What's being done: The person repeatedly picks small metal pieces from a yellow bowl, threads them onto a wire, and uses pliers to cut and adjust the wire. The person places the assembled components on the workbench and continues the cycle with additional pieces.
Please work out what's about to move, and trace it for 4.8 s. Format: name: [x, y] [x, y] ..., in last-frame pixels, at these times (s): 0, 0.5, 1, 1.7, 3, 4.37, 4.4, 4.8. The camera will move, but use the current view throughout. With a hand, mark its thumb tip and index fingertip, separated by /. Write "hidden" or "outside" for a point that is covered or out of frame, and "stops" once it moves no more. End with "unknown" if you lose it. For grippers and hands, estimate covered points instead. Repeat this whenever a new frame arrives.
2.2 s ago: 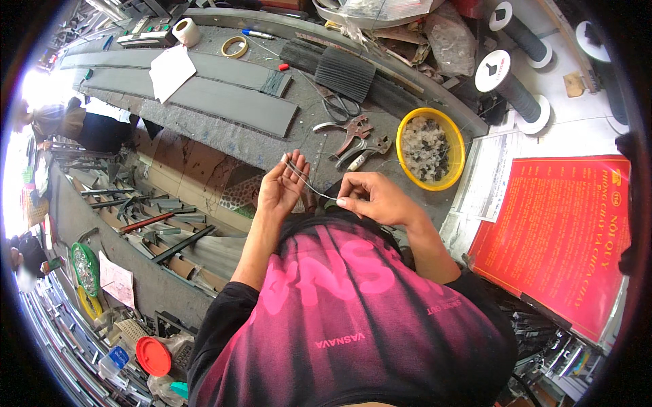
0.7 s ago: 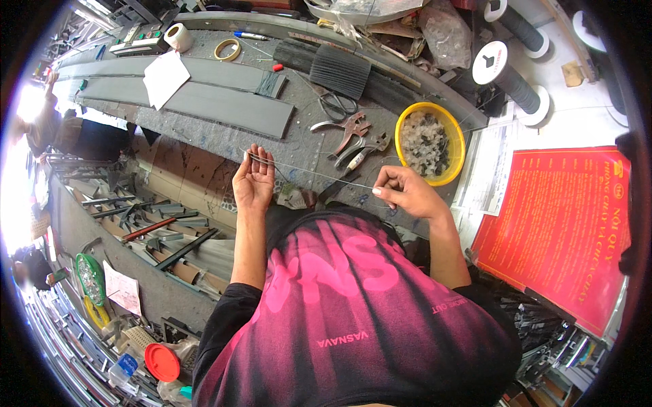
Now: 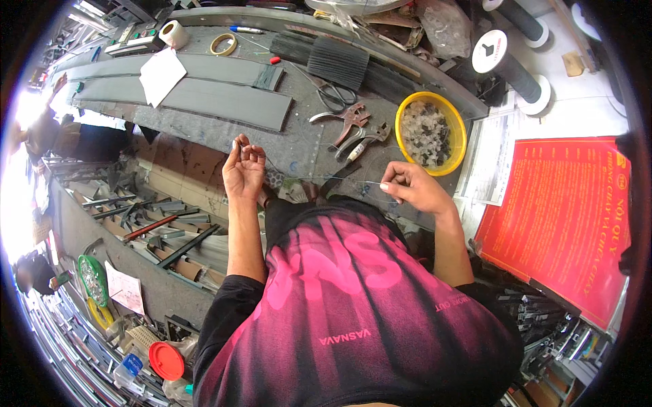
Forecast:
thin grey wire: [309, 178] [332, 149] [353, 129] [410, 125] [318, 159] [307, 154] stops
left hand: [232, 144]/[237, 139] [256, 147]/[259, 145] [268, 149]/[272, 148] [337, 150]/[341, 153] [311, 140]/[315, 139] [295, 146]/[303, 141] stops
right hand: [382, 188]/[388, 189] [398, 110]/[401, 111] [427, 100]/[424, 83] [456, 108]/[445, 92] [393, 165]/[394, 154] [319, 168]/[318, 163] stops

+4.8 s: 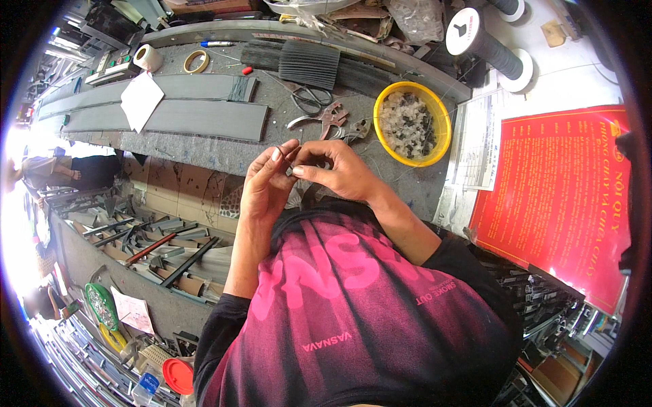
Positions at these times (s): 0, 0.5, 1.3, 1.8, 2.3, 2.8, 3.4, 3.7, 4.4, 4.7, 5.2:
thin grey wire: [286, 163] [296, 181] [310, 174] [297, 173] [307, 183] [290, 176] [280, 155] [277, 161] [286, 159] [286, 160] [289, 152]
left hand: [273, 156]/[281, 151] [218, 160]/[222, 151] [91, 237]/[98, 247] [74, 270]/[84, 276] [79, 253]/[89, 257] [159, 172]/[171, 165] [269, 156]/[270, 157] [265, 159]/[267, 160] [277, 156]/[278, 157] stops
right hand: [299, 173]/[298, 171] [349, 193]/[349, 184] [433, 132]/[435, 130] [419, 138]/[423, 137] [462, 167]/[464, 160] [397, 191]/[397, 183] [292, 158]/[292, 152] [286, 167]/[289, 161] [293, 169]/[296, 164] [294, 169]/[300, 166] [300, 160]/[303, 136]

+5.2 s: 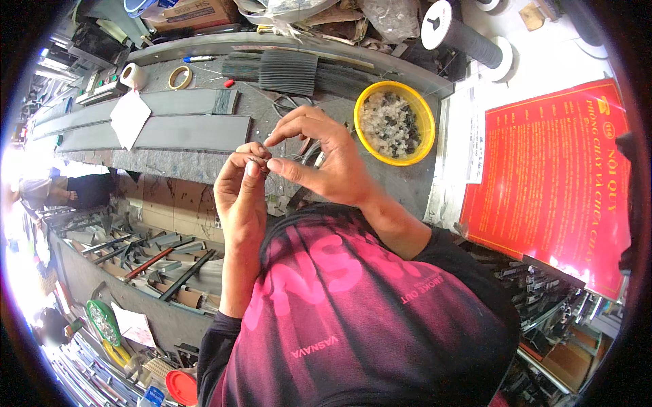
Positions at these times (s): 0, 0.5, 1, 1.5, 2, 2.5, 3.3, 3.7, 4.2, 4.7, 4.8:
thin grey wire: [264, 161] [282, 176] [280, 173] [278, 154] [215, 151] [190, 170] [226, 188] [247, 203] [249, 217] [272, 216] [264, 217]
left hand: [255, 166]/[259, 167] [281, 177]/[284, 179] [274, 170]/[282, 173] [272, 147]/[279, 151] [154, 87]/[154, 104] [97, 115]/[98, 129] [35, 162]/[37, 140] [68, 120]/[73, 107] unknown
right hand: [274, 167]/[275, 144] [287, 184]/[280, 170] [282, 168]/[285, 162] [280, 137]/[277, 128] [259, 173]/[263, 185] [301, 207]/[310, 216] [356, 210]/[354, 222] [364, 239]/[362, 248] [366, 243]/[367, 251] [397, 242]/[395, 246] [400, 243]/[397, 246]

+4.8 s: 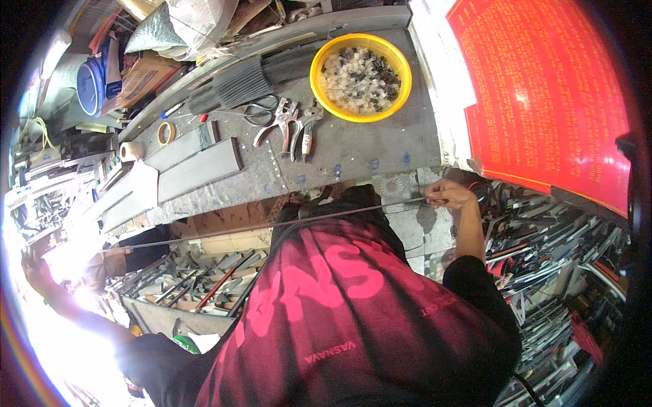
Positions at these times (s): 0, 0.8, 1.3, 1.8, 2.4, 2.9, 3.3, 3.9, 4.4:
thin grey wire: [255, 227] [215, 226] [245, 208] [203, 216] [206, 205] [192, 222] [191, 220] [175, 239] [178, 245]
left hand: [31, 257]/[25, 251] [59, 244]/[57, 238] [144, 272]/[149, 277] [202, 215]/[197, 194] [196, 197]/[207, 215] [127, 223]/[140, 238] [116, 228]/[125, 240] [89, 257]/[100, 267] [86, 265]/[96, 273]
right hand: [429, 195]/[429, 199] [438, 186]/[438, 193] [313, 190]/[320, 189] [203, 214]/[208, 207] [207, 213]/[214, 206] [273, 190]/[285, 193] [286, 201]/[295, 208] [326, 183]/[338, 186] [338, 188]/[347, 196]

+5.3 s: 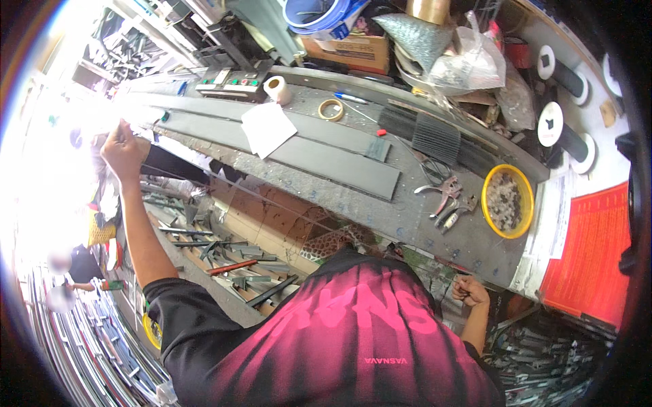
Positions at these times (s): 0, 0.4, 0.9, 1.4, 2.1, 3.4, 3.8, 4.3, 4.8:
thin grey wire: [290, 212] [281, 218] [273, 216] [273, 216] [245, 191] [367, 223] [385, 221] [343, 198] [322, 214]
left hand: [126, 119]/[126, 119] [119, 112]/[118, 113] [100, 97]/[98, 96] [111, 118]/[110, 123] [126, 154]/[126, 161] [367, 229]/[358, 231] [354, 230]/[340, 230] [196, 198]/[180, 208] [93, 193]/[91, 207]
right hand: [460, 283]/[458, 288] [442, 294]/[438, 301] [426, 301]/[425, 306] [420, 310]/[421, 313] [459, 248]/[460, 253] [367, 226]/[373, 229] [413, 222]/[417, 227] [477, 213]/[479, 218] [524, 227]/[524, 227]

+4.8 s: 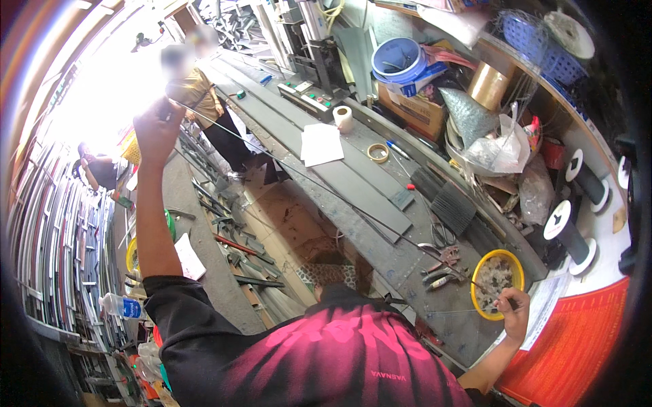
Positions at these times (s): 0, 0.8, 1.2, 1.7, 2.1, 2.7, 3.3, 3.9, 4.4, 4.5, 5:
thin grey wire: [336, 196] [326, 241] [313, 245] [312, 244] [371, 228] [374, 237] [348, 242] [345, 233] [335, 237] [333, 234] [336, 208]
left hand: [180, 105]/[171, 113] [147, 99]/[146, 100] [146, 93]/[143, 93] [198, 131]/[192, 129] [357, 231]/[375, 225] [374, 237]/[367, 239] [343, 228]/[339, 225] [319, 187]/[316, 185] [303, 175]/[296, 171] [300, 169]/[293, 165] [262, 109]/[260, 107]
right hand: [501, 300]/[501, 302] [464, 329]/[464, 334] [469, 350]/[470, 352] [424, 319]/[426, 325] [376, 234]/[384, 238] [376, 243]/[380, 245] [366, 255]/[363, 260] [376, 283]/[370, 288] [364, 306]/[357, 312] [371, 309]/[364, 314] [413, 316]/[407, 320]

